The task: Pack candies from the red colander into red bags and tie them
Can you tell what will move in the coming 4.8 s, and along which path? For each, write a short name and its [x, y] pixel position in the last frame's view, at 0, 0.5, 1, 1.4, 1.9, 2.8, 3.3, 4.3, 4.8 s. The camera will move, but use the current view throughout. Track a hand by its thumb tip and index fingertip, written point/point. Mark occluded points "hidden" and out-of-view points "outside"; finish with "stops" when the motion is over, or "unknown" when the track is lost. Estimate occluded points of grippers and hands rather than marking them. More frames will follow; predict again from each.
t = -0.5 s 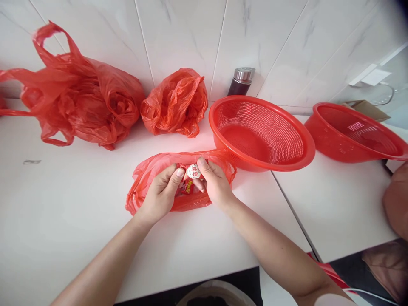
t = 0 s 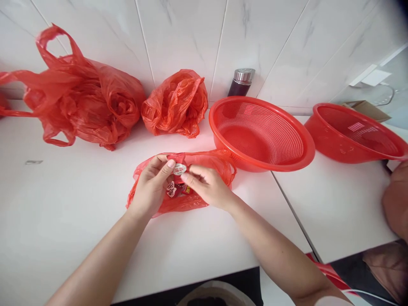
candy with round white label: [179, 169] [192, 174] [190, 176] [193, 172] [191, 172] [186, 168] [191, 176] [193, 178] [184, 180]
left hand: [175, 161]/[175, 163] [198, 176]/[195, 176] [197, 179]/[194, 177] [195, 180]/[192, 172] [191, 178]/[190, 174] [193, 176]/[189, 168] [194, 182]/[193, 177] [194, 177]/[192, 174] [167, 160]/[171, 153]
right hand: [181, 175]/[194, 186] [199, 159]/[210, 174] [196, 163]/[210, 177] [197, 157]/[208, 173] [198, 159]/[208, 175] [192, 166]/[191, 165] [194, 162]/[205, 176] [195, 162]/[203, 177] [204, 155]/[194, 151]

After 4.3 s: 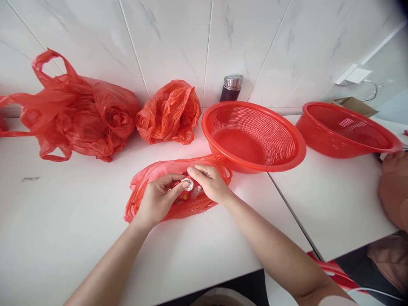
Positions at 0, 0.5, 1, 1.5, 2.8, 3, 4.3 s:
red plastic bag of candies: [178, 192] [176, 194] [177, 193] [171, 196] hidden hidden [158, 204]
candy with round white label: [187, 184] [178, 187] [178, 187] [178, 187] hidden hidden hidden
left hand: [189, 183]/[188, 180] [161, 168]/[166, 161] [123, 206]/[126, 202] [104, 210]/[121, 207] unknown
right hand: [189, 168]/[198, 183] [198, 161]/[189, 158] [235, 191]/[225, 182] [223, 183]/[218, 176] unknown

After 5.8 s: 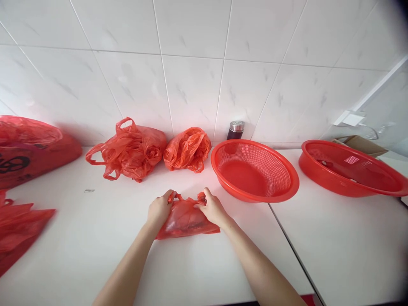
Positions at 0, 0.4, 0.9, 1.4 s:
red plastic bag of candies: [186, 218] [187, 217] [187, 217] [175, 211]
left hand: [171, 200]/[177, 200] [169, 202]/[175, 198] [167, 197]/[171, 196] [143, 202]/[140, 216]
right hand: [195, 205]/[200, 200] [199, 204]/[201, 199] [198, 203]/[205, 201] [205, 196]/[213, 207]

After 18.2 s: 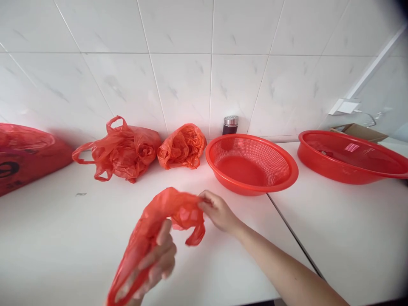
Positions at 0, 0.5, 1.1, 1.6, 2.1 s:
empty red plastic bag: [163, 219] [180, 211] [170, 217] [178, 235] [196, 200]
left hand: [159, 233]/[153, 247] [152, 230]/[151, 220] [133, 220]/[142, 210] [142, 235]/[153, 216] [178, 189]/[181, 177]
right hand: [198, 202]/[197, 205] [202, 198]/[205, 190] [209, 206]/[194, 201] [234, 227]/[218, 212] [328, 172]/[329, 165]

